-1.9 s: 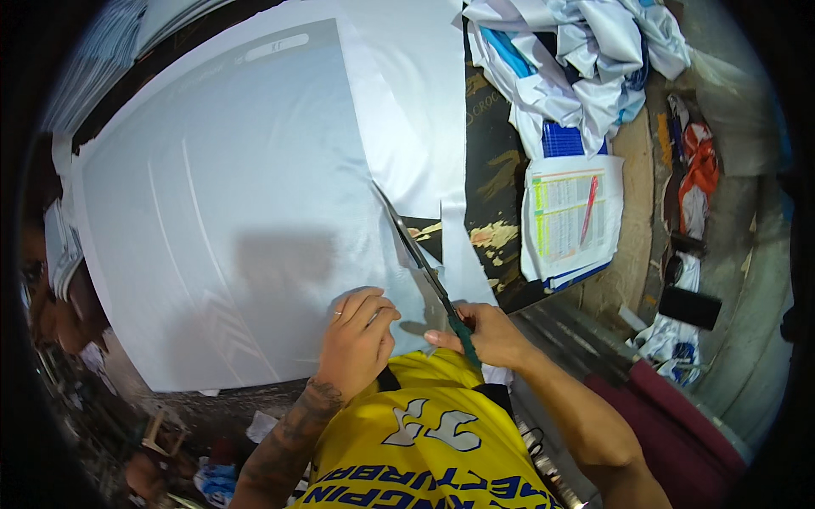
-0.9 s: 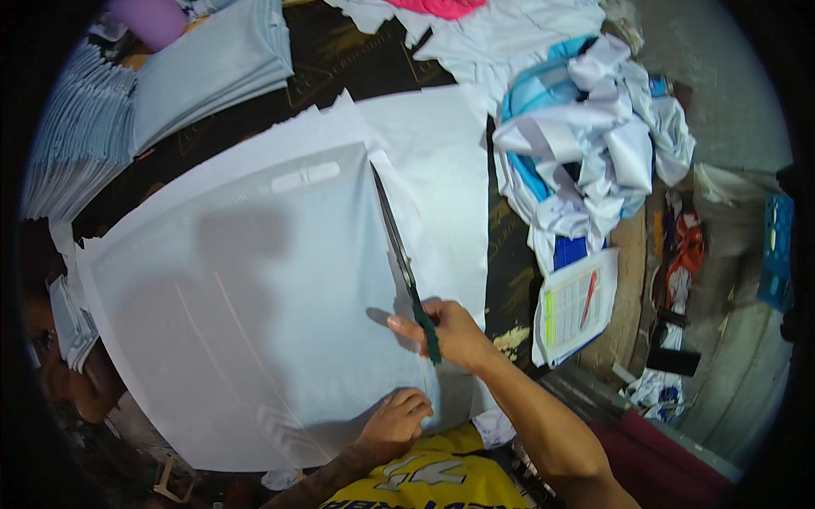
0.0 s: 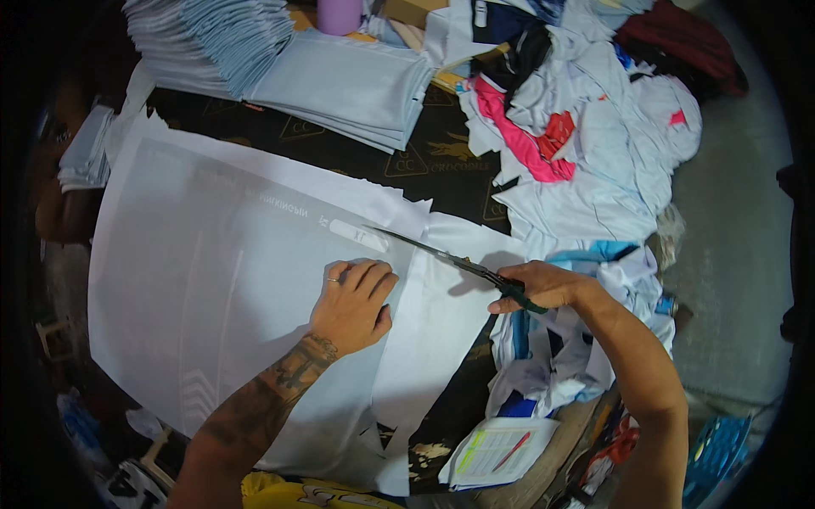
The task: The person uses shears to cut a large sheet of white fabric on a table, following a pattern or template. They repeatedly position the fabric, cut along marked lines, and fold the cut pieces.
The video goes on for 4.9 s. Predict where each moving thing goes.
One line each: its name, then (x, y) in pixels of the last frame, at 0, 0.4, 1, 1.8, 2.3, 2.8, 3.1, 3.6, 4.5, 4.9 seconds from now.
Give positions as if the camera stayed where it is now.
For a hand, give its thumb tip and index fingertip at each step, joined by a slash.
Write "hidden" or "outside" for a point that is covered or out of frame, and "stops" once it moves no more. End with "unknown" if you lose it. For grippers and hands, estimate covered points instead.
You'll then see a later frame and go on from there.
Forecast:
large green-handled shears: (463, 263) (456, 256) (396, 234) (287, 188) (238, 165) (207, 147) (192, 138) (419, 451) (264, 466) (239, 460)
pale grey-blue fabric panel, number 12: (242, 312) (242, 312) (242, 312) (242, 312) (242, 312) (242, 312) (250, 290) (325, 270) (332, 287) (342, 281)
white fabric offcut: hidden hidden hidden hidden hidden hidden hidden (134, 263) (143, 321) (147, 310)
left hand: (381, 313)/(388, 286) (385, 315)/(392, 282) (395, 320)/(403, 285) (314, 353)/(323, 329) (277, 381)/(290, 368) (287, 413)/(295, 405) (323, 433)/(340, 402) (337, 347)/(323, 309) (225, 446)/(233, 439) (229, 448)/(236, 441)
right hand: (490, 315)/(511, 300) (482, 305)/(507, 287) (421, 283)/(458, 266) (294, 236)/(351, 222) (235, 209)/(285, 193) (201, 186)/(241, 165) (194, 180)/(237, 167) (403, 492)/(417, 495) (265, 500)/(282, 485) (239, 484)/(265, 490)

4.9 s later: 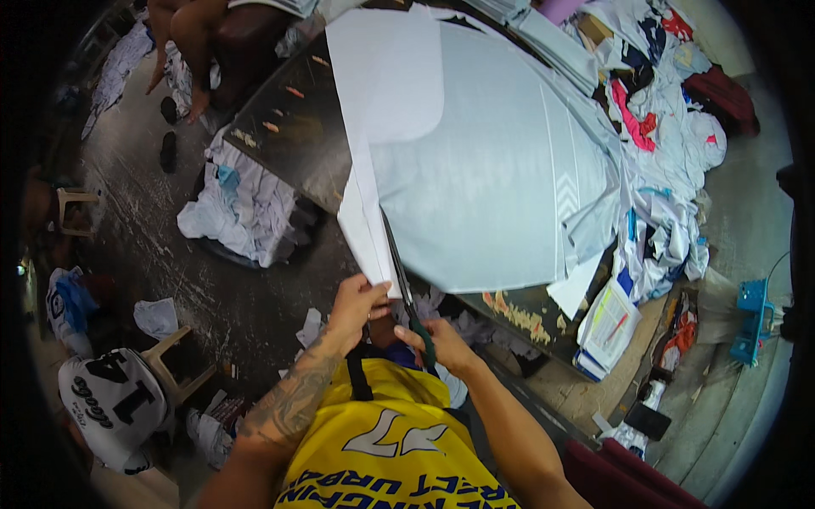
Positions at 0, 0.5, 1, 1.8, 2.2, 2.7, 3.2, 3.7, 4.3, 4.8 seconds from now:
large green-handled shears: (405, 293) (392, 223) (326, 229) (349, 181) (392, 191) (434, 163) (441, 125) (440, 83) (492, 119) (604, 326)
white fabric offcut: (382, 102) (381, 100) (384, 88) (378, 89) (366, 94) (355, 97) (352, 104) (343, 108) (381, 59) (600, 174)
left hand: (385, 283)/(388, 281) (378, 292)/(379, 291) (369, 115)/(365, 102) (362, 124)/(356, 105) (354, 130)/(352, 108) (353, 135)/(351, 110) (350, 145)/(348, 119) (353, 147)/(347, 126) (388, 47)/(391, 14) (624, 167)/(616, 139)
right hand: (395, 325)/(409, 346) (381, 257)/(400, 286) (290, 245)/(273, 265) (307, 181)/(287, 208) (349, 214)/(341, 248) (410, 197)/(415, 238) (426, 148)/(435, 192) (425, 97)/(435, 139) (479, 145)/(485, 175) (578, 351)/(588, 354)

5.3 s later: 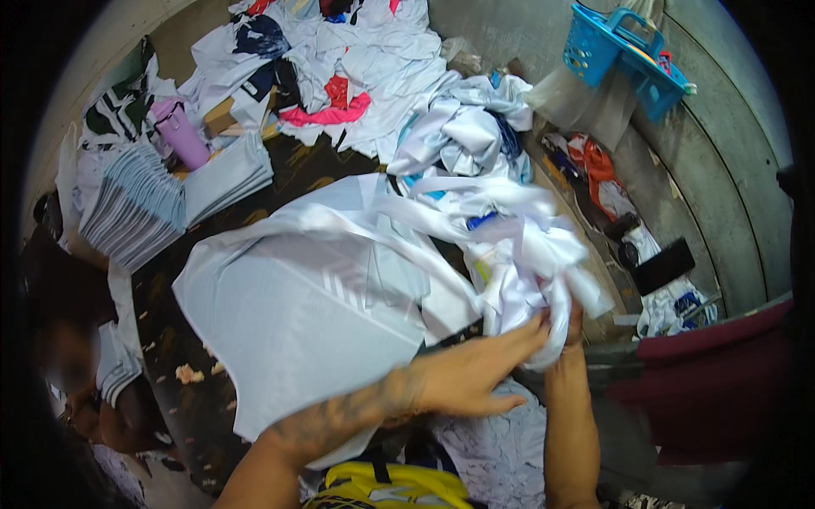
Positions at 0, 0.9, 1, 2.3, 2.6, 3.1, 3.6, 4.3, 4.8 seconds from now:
pale grey-blue fabric panel, number 12: (312, 318) (284, 358) (284, 358) (186, 313) (211, 366) (277, 356) (274, 338) (264, 333) (272, 452)
white fabric offcut: (528, 261) (451, 360) (447, 356) hidden hidden hidden hidden hidden hidden
left hand: (522, 360)/(534, 319) (219, 462)/(216, 462) (217, 463)/(215, 463) unknown
right hand: (569, 286)/(548, 266) (487, 414)/(496, 394) (467, 417)/(473, 394) (474, 56)/(459, 61) (436, 181)/(431, 151) (447, 246)/(438, 232) (355, 168)/(368, 170) (326, 359)/(336, 345) (320, 361)/(315, 351)

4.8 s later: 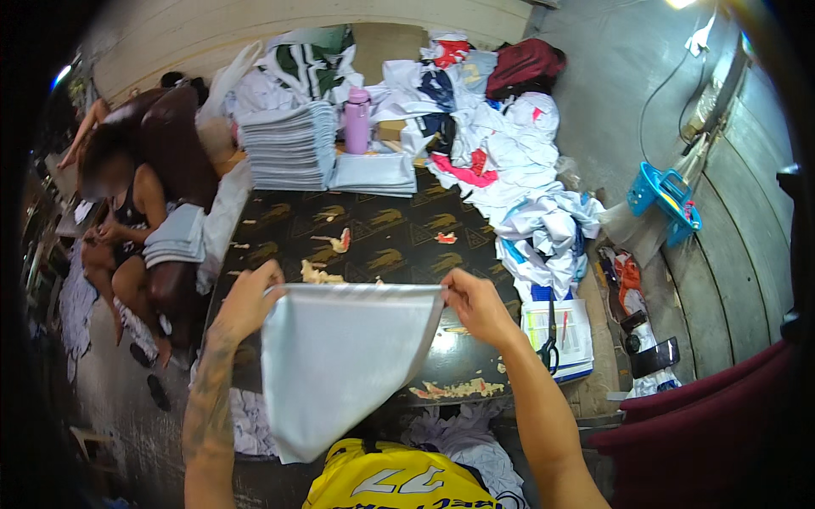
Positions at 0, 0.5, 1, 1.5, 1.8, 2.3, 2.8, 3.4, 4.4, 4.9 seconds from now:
pale grey-blue fabric panel, number 12: (341, 356) (340, 268) (347, 287) (381, 159) (374, 173) stops
navy printed fabric sheet, number 07: hidden (408, 99) (408, 99) (408, 99) (418, 105) (462, 74) (590, 322) (252, 260) (349, 330) (367, 283)
navy printed fabric panel with swoosh: hidden hidden hidden hidden hidden hidden (373, 259) (125, 300) (240, 403) (256, 366)
left hand: (282, 285)/(275, 278) (296, 340)/(292, 335) (299, 288)/(283, 282) (336, 158)/(329, 148) (357, 221)/(349, 201) (368, 231)/(345, 214) (425, 327)/(433, 303) (157, 388)/(143, 358) (275, 239)/(256, 218) (384, 377)/(364, 346)
right hand: (448, 292)/(448, 286) (426, 316)/(421, 310) (394, 271)/(417, 274) (421, 152)/(431, 149) (414, 138)/(426, 141) (526, 65)/(524, 62) (620, 245)/(619, 218) (486, 246)/(454, 227) (430, 316)/(447, 288) (539, 367)/(557, 351)

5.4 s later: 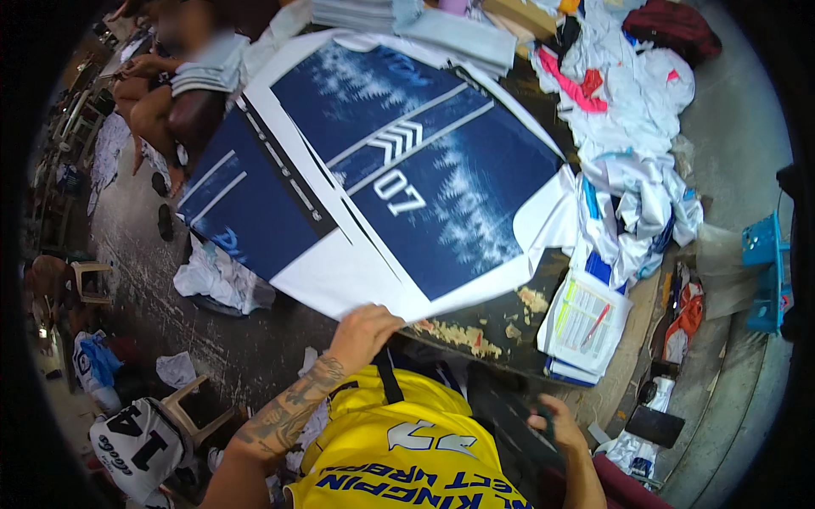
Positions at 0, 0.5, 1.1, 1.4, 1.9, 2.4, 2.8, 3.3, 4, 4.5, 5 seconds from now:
large green-handled shears: (540, 410) (463, 348) (417, 296) (397, 270) (355, 208) (314, 155) (290, 116) (363, 146) (579, 327) stops
navy printed fabric sheet, number 07: (407, 153) (419, 166) (417, 159) stops
navy printed fabric panel with swoosh: (255, 210) (258, 216) (259, 215) (259, 215) (259, 215) (259, 215) (263, 211) (298, 244) (340, 284) (548, 104) (442, 156)
left hand: (394, 333)/(394, 328) (397, 341)/(399, 336) (290, 310)/(301, 286) (258, 230)/(282, 198) (206, 142)/(239, 101) (239, 103)/(227, 88) (257, 112)/(234, 97) (250, 212)/(220, 195) (273, 286)/(263, 240) outside (294, 104)/(311, 97)
right hand: (521, 420)/(530, 407) (467, 389)/(486, 385) (417, 338)/(439, 338) (389, 306)/(424, 314) (339, 230)/(381, 251) (293, 169)/(332, 190) (275, 129)/(307, 149) (355, 181)/(386, 202) (394, 375)/(409, 325) unknown

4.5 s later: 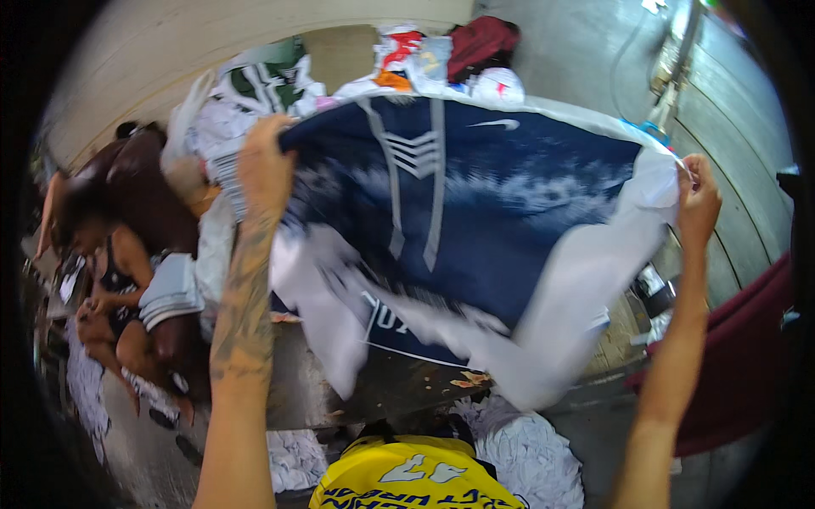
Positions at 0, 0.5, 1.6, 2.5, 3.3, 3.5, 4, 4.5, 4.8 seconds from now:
navy printed fabric sheet, number 07: (401, 331) (401, 331) (506, 197) (419, 348) (320, 282) (329, 281) (366, 325) (353, 323) (360, 321)
navy printed fabric panel with swoosh: (465, 210) (400, 274) outside hidden hidden hidden hidden hidden hidden
left hand: (283, 155)/(286, 132) (274, 298)/(281, 286) (255, 253)/(253, 237) (49, 273)/(47, 256) (135, 380)/(139, 373) (211, 384)/(215, 382) (240, 418)/(235, 416) (224, 324)/(215, 317) (231, 320)/(220, 310)
right hand: (679, 171)/(683, 161) (505, 339)/(504, 336) unknown

